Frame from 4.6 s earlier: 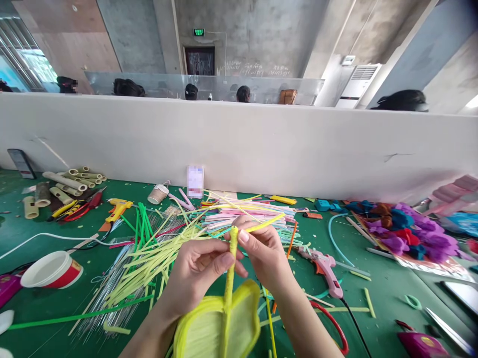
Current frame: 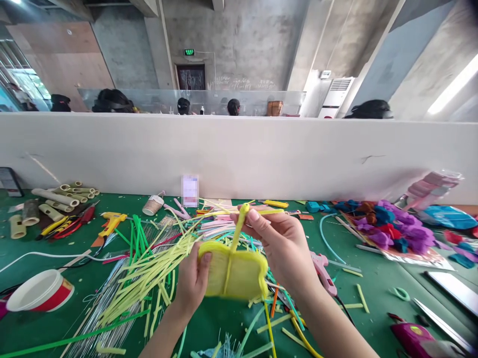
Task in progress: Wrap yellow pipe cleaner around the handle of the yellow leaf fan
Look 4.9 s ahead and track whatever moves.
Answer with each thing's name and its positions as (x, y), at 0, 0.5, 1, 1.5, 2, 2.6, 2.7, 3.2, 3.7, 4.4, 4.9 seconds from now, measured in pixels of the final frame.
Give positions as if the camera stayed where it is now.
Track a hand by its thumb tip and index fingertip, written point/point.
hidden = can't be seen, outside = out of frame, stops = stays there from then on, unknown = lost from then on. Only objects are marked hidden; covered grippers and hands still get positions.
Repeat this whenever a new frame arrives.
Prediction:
yellow leaf fan: (232, 271) (202, 313) (248, 271) (239, 279) (214, 321) (242, 315) (239, 316) (201, 309) (192, 230) (208, 199) (222, 207)
yellow pipe cleaner: (261, 211) (244, 211) (296, 190) (261, 197) (240, 204) (240, 205) (238, 206) (238, 207) (254, 221) (226, 264) (236, 285)
right hand: (248, 213)/(242, 211) (240, 211)/(231, 211) (284, 188)/(284, 190) (254, 197)/(253, 200) (242, 203)/(235, 206) (240, 205)/(245, 214) (241, 208)/(243, 214) (237, 209)/(236, 212) (249, 224)/(254, 227) (226, 266)/(226, 271) (229, 239)/(222, 252)

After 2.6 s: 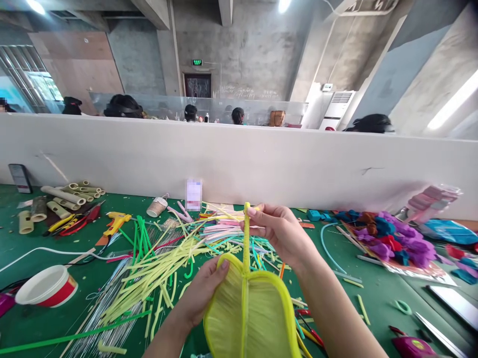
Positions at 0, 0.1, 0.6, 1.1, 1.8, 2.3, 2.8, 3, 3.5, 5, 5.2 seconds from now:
yellow leaf fan: (246, 313) (244, 314) (210, 303) (199, 231) (214, 203) (227, 211) (230, 214) (233, 213) (229, 213) (208, 209) (209, 211)
yellow pipe cleaner: (247, 209) (245, 210) (245, 211) (259, 225) (229, 267) (239, 287) (228, 277) (235, 279) (236, 280) hidden (220, 276)
left hand: (232, 260)/(239, 267) (234, 261)/(242, 272) (259, 298)/(279, 330) (219, 235)/(231, 230) (226, 226)/(233, 231) (233, 233)/(238, 234) (229, 233)/(227, 229) (235, 237)/(231, 232) (233, 237)/(228, 230) (220, 226)/(220, 226) (219, 227)/(216, 221)
right hand: (247, 209)/(251, 218) (248, 212)/(249, 218) (244, 213)/(243, 216) (254, 227)/(258, 231) (228, 269)/(228, 274) (233, 242)/(226, 255) (229, 242)/(223, 248) (241, 235)/(232, 244) (238, 237)/(231, 246) (216, 253)/(210, 263) (214, 255)/(206, 262)

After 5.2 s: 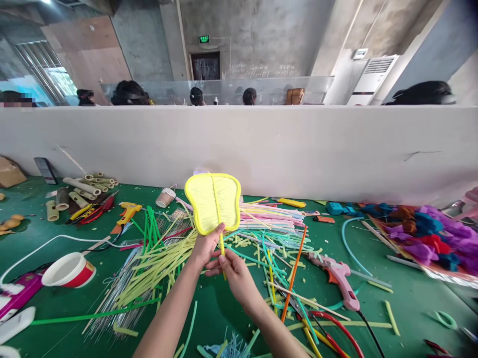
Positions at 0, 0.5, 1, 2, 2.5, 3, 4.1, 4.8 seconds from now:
yellow leaf fan: (214, 205) (221, 205) (233, 203) (231, 210) (238, 214) (247, 220) (236, 268) (235, 266)
yellow pipe cleaner: (225, 274) (221, 280) (224, 274) (244, 287) hidden hidden (245, 200) (241, 202)
thin wooden stick: (312, 303) (312, 303) (312, 303) (312, 303) hidden hidden hidden (268, 207)
left hand: (225, 223)/(222, 215) (226, 224)/(222, 214) (215, 218)/(224, 214) (228, 222)/(228, 216) (238, 240)/(234, 209) (253, 260)/(276, 238) (238, 244)/(244, 233) (237, 237)/(242, 229)
right hand: (219, 253)/(211, 259) (217, 254)/(215, 261) (220, 258)/(222, 256) (233, 245)/(233, 251) (253, 246)/(249, 242) (270, 261)/(272, 220) (279, 272)/(276, 272) (277, 177)/(280, 172)

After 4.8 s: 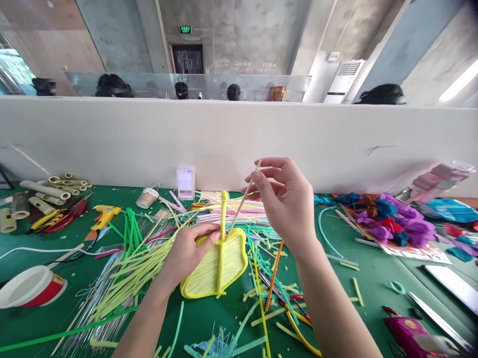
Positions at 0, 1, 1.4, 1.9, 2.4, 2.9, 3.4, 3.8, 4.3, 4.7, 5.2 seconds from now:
yellow leaf fan: (219, 263) (224, 262) (223, 264) (226, 280) (210, 295) (227, 293) (220, 277) (213, 265) (224, 294) (222, 287) (218, 283)
yellow pipe cleaner: (224, 198) (228, 201) (220, 215) (218, 229) (221, 231) (226, 261) (223, 236) (221, 226) (232, 230) (228, 224) (222, 216)
thin wooden stick: (242, 202) (233, 181) (239, 191) (249, 206) (242, 212) (242, 220) (251, 208) (247, 233) (215, 190) (189, 228) (232, 203)
left hand: (221, 233)/(225, 225) (227, 238)/(231, 241) (228, 239)/(234, 230) (224, 244)/(223, 255) (230, 248)/(236, 254) (231, 277)/(246, 285) (226, 254)/(229, 265) (220, 242)/(220, 253) (228, 245)/(221, 256) (222, 240)/(223, 252) (222, 234)/(216, 246)
right hand: (254, 172)/(258, 166) (232, 188)/(233, 181) (231, 212)/(230, 215) (224, 235)/(227, 227) (226, 237)/(215, 228) (229, 268)/(220, 262) (223, 244)/(220, 236) (228, 238)/(227, 237) (231, 209)/(237, 218) (228, 237)/(248, 243) (255, 215)/(275, 222)

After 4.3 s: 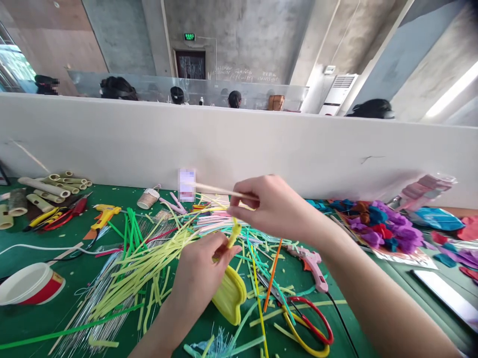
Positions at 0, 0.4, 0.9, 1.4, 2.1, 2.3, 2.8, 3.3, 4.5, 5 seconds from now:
yellow leaf fan: (229, 290) (227, 284) (222, 281) (230, 293) (227, 276) (222, 269) (231, 285) (230, 286) (230, 269) (245, 288)
yellow pipe cleaner: (236, 231) (232, 225) (226, 218) (241, 228) (238, 228) (236, 235) (217, 230) (221, 231) (224, 227) (224, 226)
thin wooden stick: (226, 192) (205, 225) (241, 204) (191, 196) (257, 223) (256, 225) (263, 234) (257, 225) (253, 224) (252, 229)
left hand: (232, 245)/(226, 255) (227, 240)/(228, 251) (226, 234)/(220, 246) (237, 242)/(232, 252) (229, 242)/(226, 233) (235, 252)/(228, 235) (206, 237)/(211, 238) (203, 239)/(210, 240) stops
right hand: (238, 210)/(243, 218) (236, 235)/(255, 241) (259, 216)/(278, 222) (213, 205)/(232, 200) (225, 230)/(228, 229) (223, 236)/(226, 235) (227, 238)/(223, 240) (218, 244)/(233, 239) (226, 233)/(235, 229) (236, 241)/(230, 236)

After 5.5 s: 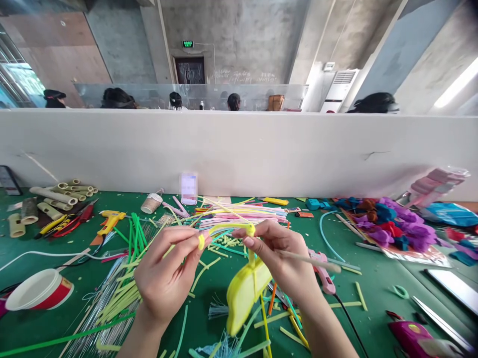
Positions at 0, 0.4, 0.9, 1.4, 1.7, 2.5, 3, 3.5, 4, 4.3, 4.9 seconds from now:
yellow leaf fan: (246, 290) (227, 287) (238, 283) (237, 302) (249, 298) (248, 294) (240, 283) (243, 279) (239, 283) (242, 283) (243, 282)
yellow pipe cleaner: (224, 227) (214, 228) (220, 227) (218, 229) (220, 230) (213, 231) (210, 232) (217, 243) (260, 232) (262, 233) (266, 232)
thin wooden stick: (308, 261) (299, 250) (289, 238) (273, 262) (299, 253) (307, 280) (301, 260) (303, 252) (287, 210) (278, 205) (280, 201)
left hand: (199, 239)/(205, 242) (194, 234)/(195, 235) (196, 236)/(199, 238) (191, 234)/(193, 236) (190, 236)/(190, 237) (184, 232)/(184, 232) (180, 236)/(180, 239) (187, 256)/(190, 260) (252, 247)/(251, 229) (255, 244)/(259, 242) (257, 245)/(260, 237)
right hand: (243, 236)/(244, 242) (242, 247)/(228, 260) (236, 238)/(244, 242) (240, 250)/(245, 251) (248, 239)/(251, 246) (242, 248)/(247, 251) (249, 232)/(244, 237) (254, 227)/(253, 224) (250, 210)/(239, 215) (245, 210)/(231, 219) (249, 208)/(232, 219)

